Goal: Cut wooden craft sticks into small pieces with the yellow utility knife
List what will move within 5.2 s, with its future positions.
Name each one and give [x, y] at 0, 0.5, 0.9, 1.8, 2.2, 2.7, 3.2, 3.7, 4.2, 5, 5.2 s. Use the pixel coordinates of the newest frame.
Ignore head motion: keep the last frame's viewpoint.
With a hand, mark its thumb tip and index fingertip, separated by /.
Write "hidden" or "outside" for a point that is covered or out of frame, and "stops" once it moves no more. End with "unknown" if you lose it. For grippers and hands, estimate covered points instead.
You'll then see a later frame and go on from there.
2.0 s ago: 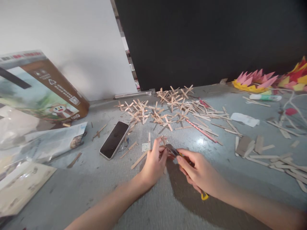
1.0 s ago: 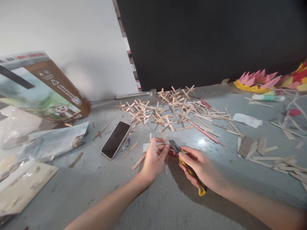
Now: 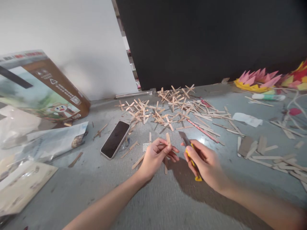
yellow and black utility knife: [191, 157] [194, 146] [194, 146] [184, 155] [184, 156] [183, 160] [185, 164] [186, 161] [185, 163] stops
wooden craft stick: [168, 141] [164, 138] [161, 136] [165, 137] [166, 137] [166, 138] [165, 139] [164, 136] stops
left hand: [172, 146]/[169, 148] [165, 140]/[165, 133] [165, 140]/[168, 139] [168, 141]/[169, 149] [167, 142]/[170, 149] [166, 145]/[167, 154] [166, 143]/[168, 152] [164, 140]/[167, 149] stops
right hand: [187, 148]/[187, 156] [195, 139]/[188, 140] [194, 139]/[188, 143] [183, 154]/[174, 141] [182, 153]/[173, 141] [180, 158]/[173, 145] [179, 154]/[172, 143] [181, 152]/[176, 139] [180, 153]/[174, 143] [179, 153]/[173, 146] [179, 154]/[173, 147]

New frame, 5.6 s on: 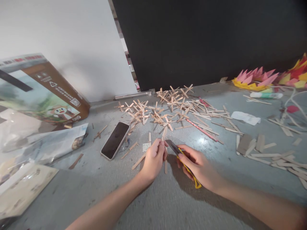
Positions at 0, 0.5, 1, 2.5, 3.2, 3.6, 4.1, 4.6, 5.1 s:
right hand: [178, 154]/[172, 151] [177, 154]/[172, 154] [177, 155]/[173, 155] [177, 155]/[173, 156] stops

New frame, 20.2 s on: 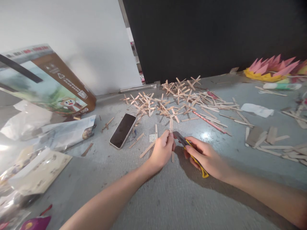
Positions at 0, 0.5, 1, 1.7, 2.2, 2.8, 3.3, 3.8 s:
wooden craft stick: [171, 127] [171, 127] [174, 131] [166, 125] [168, 131] [173, 129] [172, 134] [176, 139]
left hand: [173, 133]/[172, 143] [173, 133]/[171, 144] [176, 137]/[172, 146] [170, 129]/[173, 136] [169, 133]/[170, 123] [170, 131]/[170, 131] [169, 138]/[174, 136] [171, 137]/[175, 138]
right hand: [185, 146]/[183, 150] [185, 146]/[183, 149] [185, 146]/[183, 149] [186, 144]/[185, 150] [187, 144]/[187, 151] [187, 143]/[187, 150] [190, 141]/[189, 146] [190, 141]/[191, 147]

